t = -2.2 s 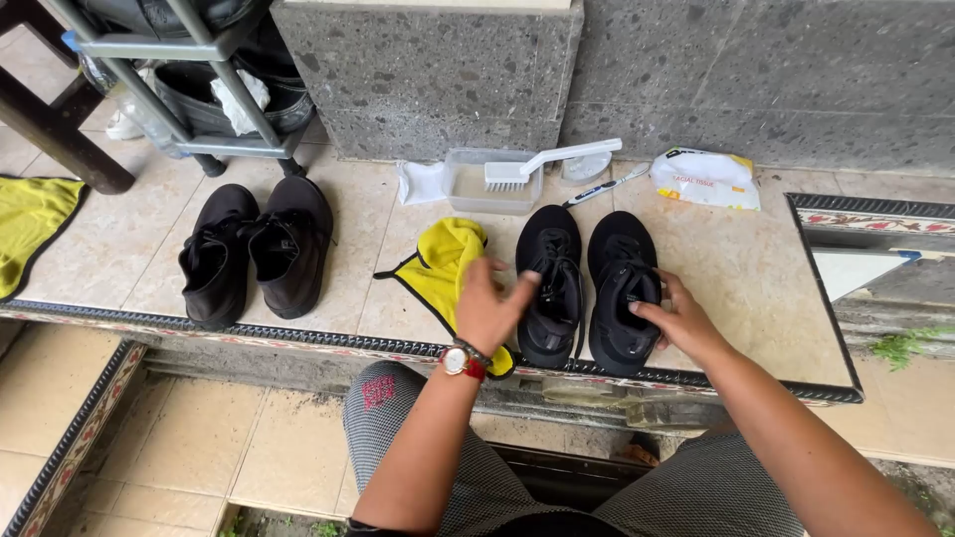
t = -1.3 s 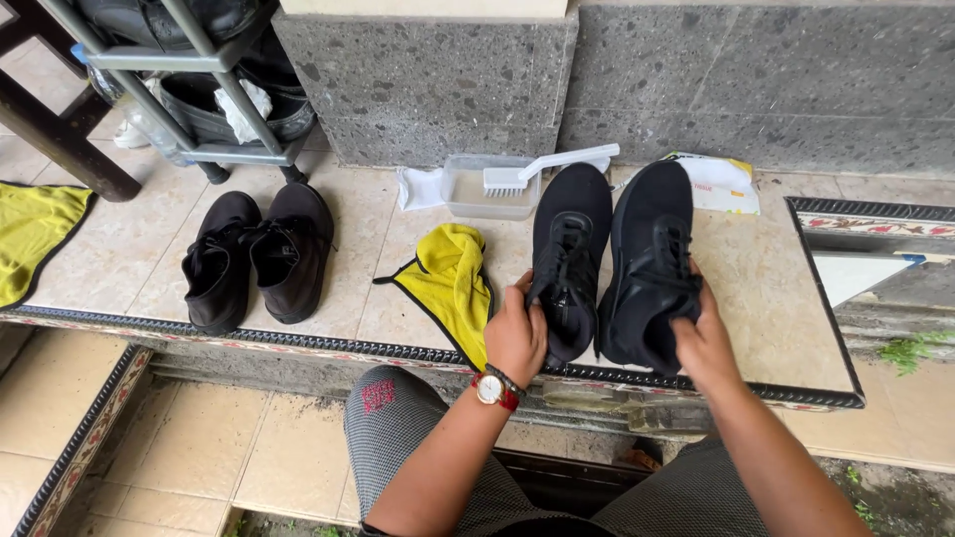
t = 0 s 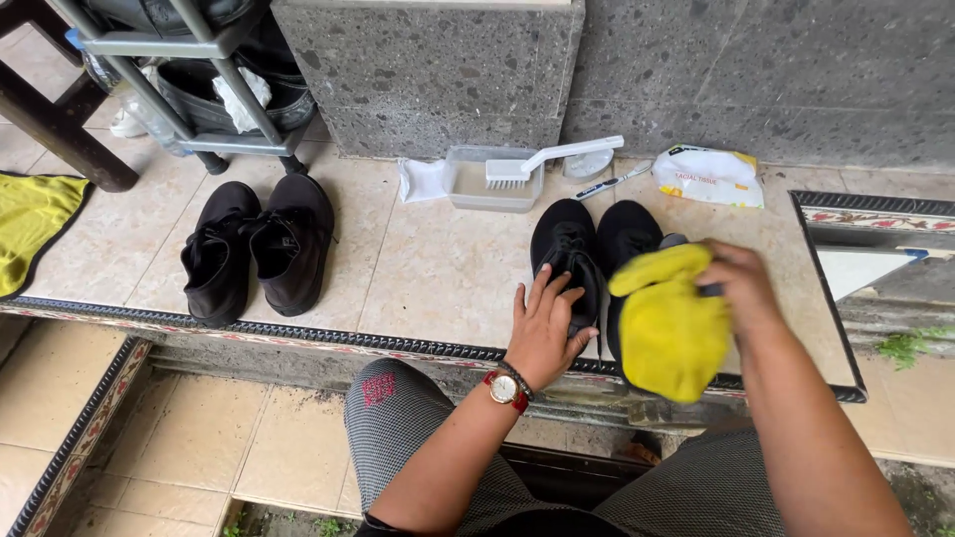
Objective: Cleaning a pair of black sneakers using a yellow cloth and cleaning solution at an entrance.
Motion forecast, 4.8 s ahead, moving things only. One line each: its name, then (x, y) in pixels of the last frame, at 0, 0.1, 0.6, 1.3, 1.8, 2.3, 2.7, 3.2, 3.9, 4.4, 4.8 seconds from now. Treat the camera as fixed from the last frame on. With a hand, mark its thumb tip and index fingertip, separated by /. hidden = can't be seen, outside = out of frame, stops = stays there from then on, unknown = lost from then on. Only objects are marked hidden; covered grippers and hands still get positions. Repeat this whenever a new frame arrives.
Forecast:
black lace-up sneaker: (628, 239) (628, 239) (630, 276) (623, 291) (622, 299) (640, 307) (639, 291) (605, 293) (578, 295) stops
yellow and grey cloth: (671, 321) (708, 300) (673, 308) (667, 235) (643, 233) (634, 228) (655, 251) (671, 270) (641, 263) (666, 287) (709, 272)
left hand: (597, 330)/(581, 294) (589, 326)/(577, 291) (639, 356)/(628, 322) (639, 348)/(620, 326) (638, 345)/(617, 324) (634, 348)/(612, 325) (635, 349)/(623, 332) (554, 274)/(548, 285) (539, 272)/(536, 287) (539, 274)/(536, 291) (539, 282)/(533, 297)
right hand: (700, 278)/(690, 251) (752, 266)/(741, 245) (678, 273)/(671, 272) (644, 244)/(636, 241) (621, 249)/(626, 240) (621, 244)/(629, 241) (643, 274)/(640, 267) (702, 252)/(703, 256) (655, 281)/(650, 249) (697, 291)/(688, 261) (784, 253)/(773, 237)

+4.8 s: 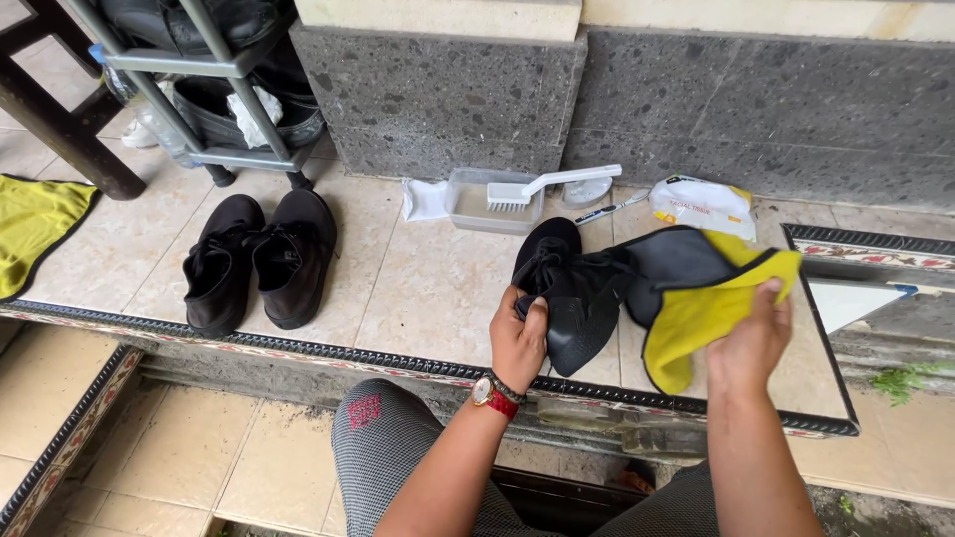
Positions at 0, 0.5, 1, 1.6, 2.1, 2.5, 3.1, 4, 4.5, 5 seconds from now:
black lace-up sneaker: (580, 306) (592, 308) (615, 316) (615, 315) (652, 317) (635, 319) (630, 348) (641, 331) (623, 304) (625, 306)
yellow and grey cloth: (704, 298) (650, 319) (659, 353) (669, 359) (661, 342) (779, 336) (664, 306) (697, 304) (697, 303) (731, 311)
left hand: (537, 300)/(530, 315) (544, 303)/(541, 318) (613, 344)/(591, 340) (626, 370)/(582, 344) (663, 389)/(652, 405) (646, 379)/(643, 397) (659, 418)/(651, 421) (655, 406)/(648, 408) (638, 365)/(624, 354) (632, 363)/(621, 346)
right hand: (777, 283)/(766, 267) (677, 293)/(665, 287) (679, 333)/(669, 329) (703, 330)/(693, 335) (650, 341)/(635, 330) (840, 298)/(862, 291) (651, 275)/(655, 254) (718, 256)/(710, 266) (719, 272)/(731, 266) (798, 294)/(782, 289)

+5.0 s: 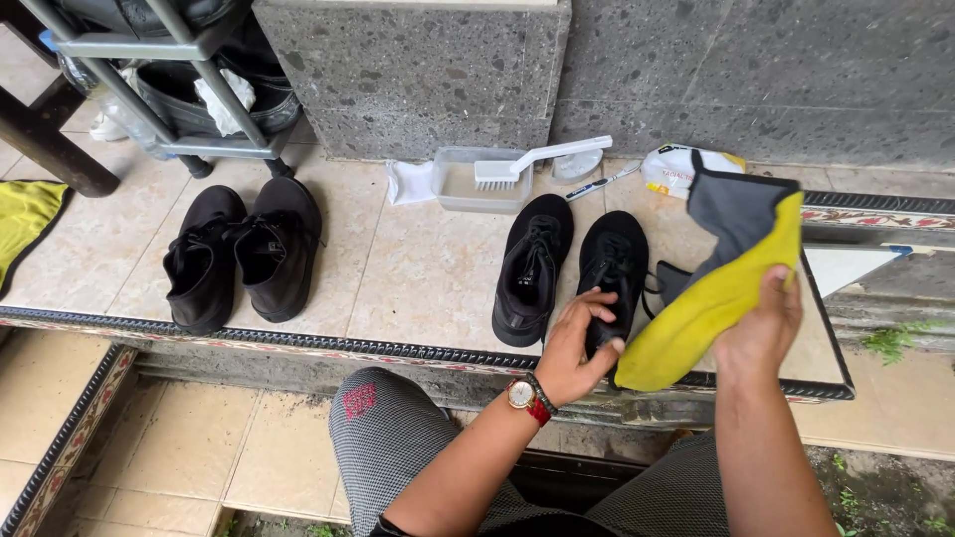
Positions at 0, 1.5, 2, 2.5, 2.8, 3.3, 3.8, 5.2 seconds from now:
black lace-up sneaker: (533, 270) (533, 270) (533, 270) (533, 270) (533, 270) (533, 270) (533, 270) (510, 293)
black lace-up sneaker: (612, 283) (608, 297) (607, 300) (610, 299) (610, 296) (608, 300) (628, 283) (615, 259)
yellow and grey cloth: (719, 283) (678, 315) (678, 315) (678, 315) (678, 315) (684, 314) (696, 306) (557, 323)
left hand: (620, 341)/(609, 324) (593, 256)/(595, 248) (599, 260)/(595, 255) (586, 250)/(581, 240) (582, 249)/(573, 242) (591, 290)/(582, 267) (622, 269)/(609, 249) (492, 293)/(499, 268)
right hand: (785, 264)/(770, 259) (635, 272)/(634, 262) (631, 268)/(632, 261) (654, 272)/(650, 270) (655, 278)/(651, 276) (705, 283)/(709, 265) (725, 277)/(728, 266) (567, 305)/(573, 293)

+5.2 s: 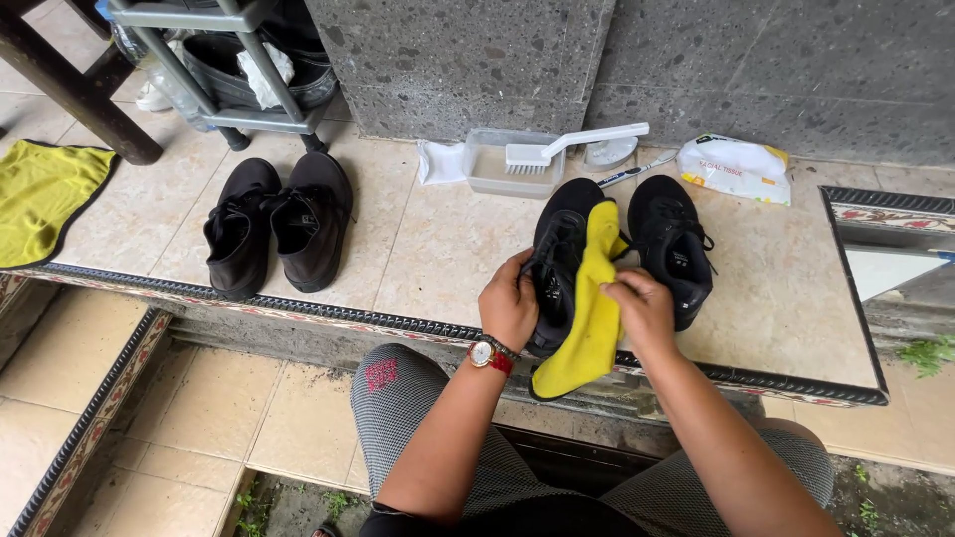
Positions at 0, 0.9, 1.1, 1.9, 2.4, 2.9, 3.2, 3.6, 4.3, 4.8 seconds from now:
black lace-up sneaker: (560, 263) (540, 261) (553, 260) (563, 270) (549, 277) (546, 268) (556, 262) (559, 262) (552, 256) (553, 257)
yellow and grey cloth: (586, 309) (627, 302) (604, 271) (599, 261) (598, 268) (597, 262) (608, 262) (618, 244) (611, 245) (646, 253)
left hand: (521, 275)/(530, 252) (515, 279)/(523, 262) (551, 292)/(562, 280) (586, 310)/(582, 307) (601, 319)/(550, 253) (589, 314)/(542, 241) (585, 314)/(548, 246) (580, 312)/(551, 249) (568, 318)/(569, 298) (572, 326)/(576, 313)
right hand: (596, 292)/(603, 280) (663, 248)/(670, 234) (598, 237)/(608, 206) (583, 264)/(584, 245) (593, 263)/(592, 247) (590, 274)/(582, 253) (601, 252)/(596, 235) (616, 230)/(615, 206) (603, 227)/(605, 203) (651, 221)/(651, 195)

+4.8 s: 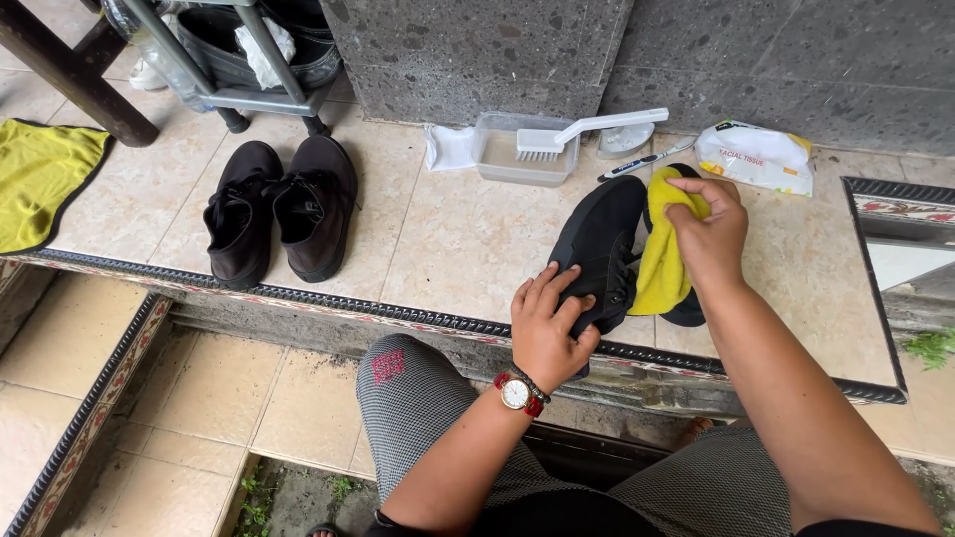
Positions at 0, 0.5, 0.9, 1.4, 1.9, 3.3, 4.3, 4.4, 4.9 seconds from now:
black lace-up sneaker: (598, 257) (593, 268) (599, 265) (592, 291) (596, 260) (529, 244) (539, 247) (539, 246) (554, 255)
yellow and grey cloth: (667, 243) (629, 251) (653, 260) (617, 254) (681, 248) (649, 295) (672, 243) (698, 224) (666, 227)
left hand: (587, 318)/(592, 305) (591, 319)/(601, 312) (593, 319)/(600, 314) (594, 317)/(600, 313) (575, 320)/(577, 313) (503, 295)/(503, 292) (519, 297)/(519, 293) (517, 296)/(518, 292) (541, 297)/(545, 298)
right hand: (671, 209)/(671, 182) (615, 245)/(610, 225) (636, 229)/(635, 211) (599, 269)/(589, 254) (717, 200)/(713, 186) (699, 217)/(703, 239) (727, 207)/(760, 134) (773, 182)/(827, 103) (734, 177)/(749, 156)

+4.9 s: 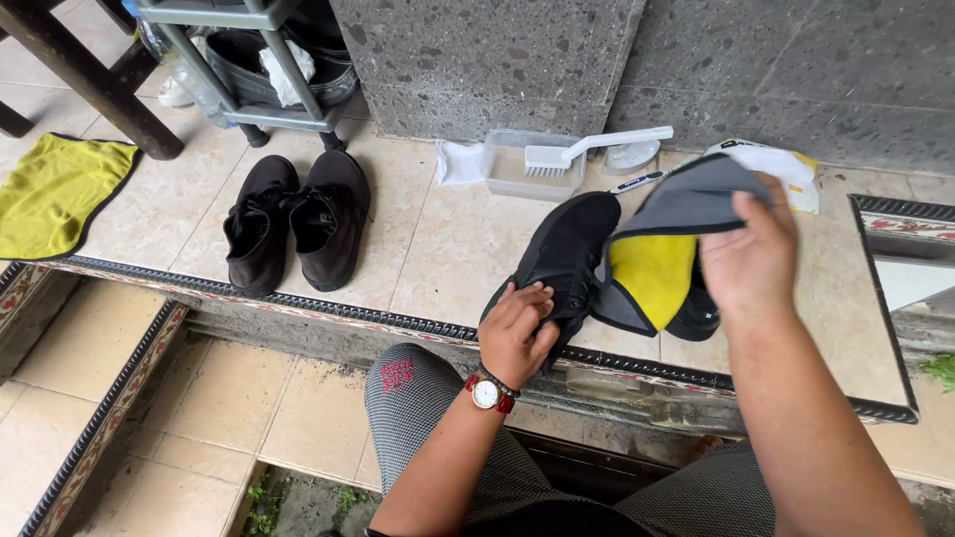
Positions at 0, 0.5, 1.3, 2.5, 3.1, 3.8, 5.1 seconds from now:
black lace-up sneaker: (561, 268) (565, 292) (573, 285) (570, 285) (562, 285) (565, 283) (571, 305)
yellow and grey cloth: (671, 243) (606, 268) (630, 276) (619, 278) (624, 284) (626, 273) (625, 281)
left hand: (548, 310)/(551, 310) (575, 320)/(577, 320) (577, 322)/(579, 322) (578, 323)/(580, 322) (580, 326)/(583, 324) (580, 326)/(582, 324) (579, 249)/(564, 241)
right hand: (738, 195)/(752, 175) (613, 224)/(623, 218) (637, 239)/(655, 206) (619, 246)/(620, 241) (601, 275)/(598, 270) (583, 273)/(585, 263) (594, 242)/(612, 213)

